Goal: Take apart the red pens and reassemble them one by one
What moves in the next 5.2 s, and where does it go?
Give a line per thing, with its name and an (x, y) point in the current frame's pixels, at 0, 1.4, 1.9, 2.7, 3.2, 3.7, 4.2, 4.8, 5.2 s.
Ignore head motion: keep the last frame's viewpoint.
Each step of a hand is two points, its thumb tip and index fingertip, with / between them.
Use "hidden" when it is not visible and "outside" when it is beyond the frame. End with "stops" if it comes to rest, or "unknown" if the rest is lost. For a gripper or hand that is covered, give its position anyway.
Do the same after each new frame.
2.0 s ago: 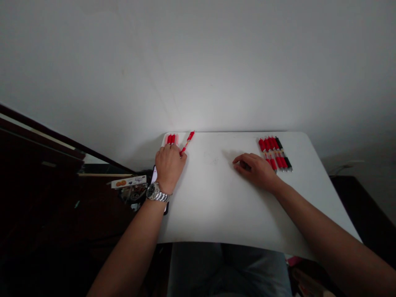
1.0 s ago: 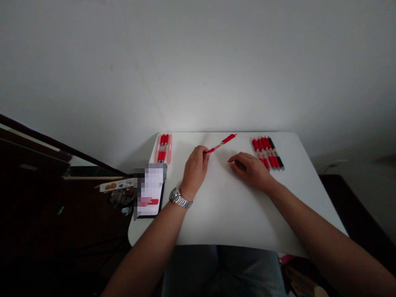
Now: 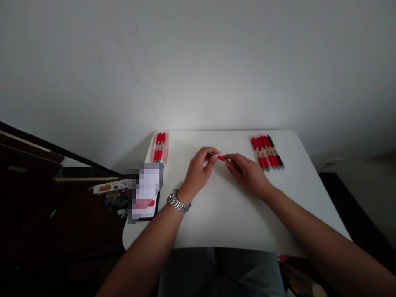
left hand: (218, 156)/(219, 153) (220, 155)/(227, 150) (221, 155)/(227, 154) (219, 154)/(224, 150) (219, 154)/(223, 149) (219, 154)/(221, 149) stops
right hand: (228, 166)/(223, 159) (229, 164)/(223, 167) (227, 165)/(224, 168) (230, 161)/(223, 159) (228, 162)/(226, 156) (229, 160)/(226, 158) (229, 161)/(226, 154) (229, 161)/(227, 159) (231, 159)/(225, 155)

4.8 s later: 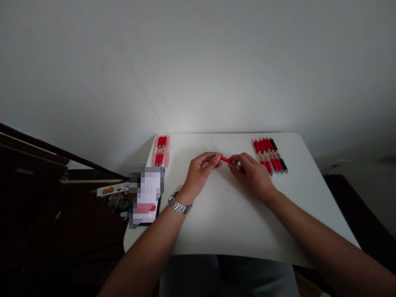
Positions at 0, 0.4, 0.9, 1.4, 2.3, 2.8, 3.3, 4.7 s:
silver pen tip cone: (219, 158) (219, 156) (209, 153) (204, 153) (210, 160) hidden hidden (210, 160)
small metal pen spring: hidden hidden hidden hidden hidden (221, 156) (218, 158) (207, 153)
left hand: (220, 158)/(223, 154) (218, 157)/(220, 153) (209, 153)/(211, 148) (203, 155)/(209, 148) (209, 162)/(211, 159) (208, 161)/(209, 153) (216, 162)/(217, 155) (204, 156)/(207, 154)

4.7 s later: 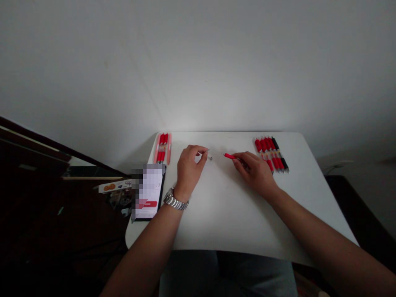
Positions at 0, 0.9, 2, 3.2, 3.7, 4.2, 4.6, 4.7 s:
small metal pen spring: (209, 151) (207, 159) hidden hidden (207, 160) stops
red rubber pen grip: (230, 156) (229, 156) (227, 159) (211, 152) (200, 149) stops
left hand: (206, 154)/(208, 151) (205, 160)/(208, 157) (220, 162)/(222, 156) (211, 151)/(210, 147) (200, 149)/(197, 142) (201, 154)/(203, 149) stops

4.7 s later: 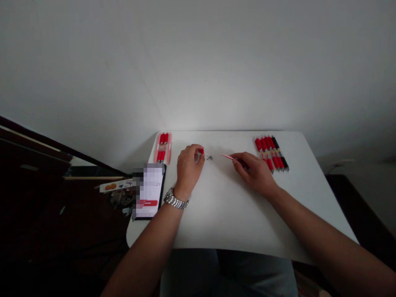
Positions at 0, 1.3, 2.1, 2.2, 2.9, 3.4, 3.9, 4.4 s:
left hand: (202, 155)/(204, 150) (209, 153)/(209, 147) (224, 161)/(227, 157) (225, 161)/(227, 156) (224, 162)/(231, 155) (223, 160)/(228, 157) (222, 159)/(226, 155) (224, 162)/(227, 155)
right hand: (234, 162)/(230, 159) (236, 162)/(231, 158) (232, 168)/(226, 164) (233, 168)/(225, 165) (234, 168)/(225, 169) (230, 169)/(229, 167) (233, 166)/(228, 165) (231, 167)/(233, 163)

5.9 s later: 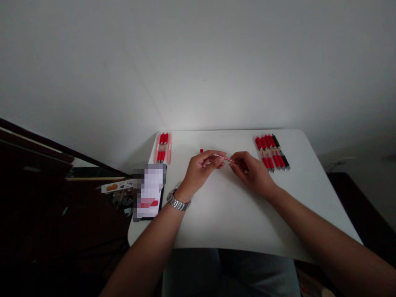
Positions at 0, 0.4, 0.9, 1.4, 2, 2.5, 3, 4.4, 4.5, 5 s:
red retractable pen: (233, 163) (233, 162) (238, 162) (241, 161) (241, 161) (241, 160) (241, 161) (241, 161) (240, 162) (237, 164)
clear front pen barrel: (221, 157) (220, 156) (213, 150) (196, 150) (196, 151) (198, 153) (198, 152) hidden hidden hidden
left hand: (224, 160)/(226, 155) (222, 158)/(224, 153) (211, 151)/(213, 148) (196, 144)/(196, 146) (193, 153)/(195, 141) (198, 155)/(198, 154) (195, 154)/(197, 152) (215, 157)/(216, 153) (218, 159)/(218, 153) (223, 161)/(223, 156)

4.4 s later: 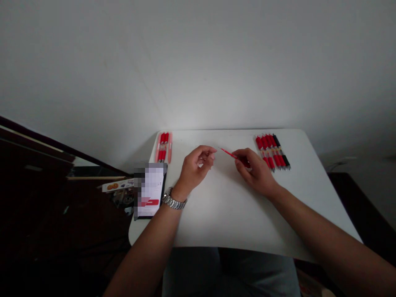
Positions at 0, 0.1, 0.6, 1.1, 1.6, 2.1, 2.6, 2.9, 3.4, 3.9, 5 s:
red retractable pen: (241, 161) (240, 162) (237, 164) (238, 165) (239, 164) (240, 163) (240, 163) (240, 162) (240, 163) (237, 162) (230, 155)
red ink refill: (233, 156) (232, 156) (225, 159) (223, 159) (204, 148) (190, 145) (194, 149) stops
left hand: (215, 156)/(216, 153) (218, 159)/(218, 153) (223, 160)/(223, 155) (223, 160)/(223, 158) (200, 145)/(203, 140) (190, 147)/(191, 135) (194, 152)/(195, 147) (195, 152)/(196, 148) (193, 149)/(195, 146) (209, 155)/(210, 150) (216, 159)/(219, 154)

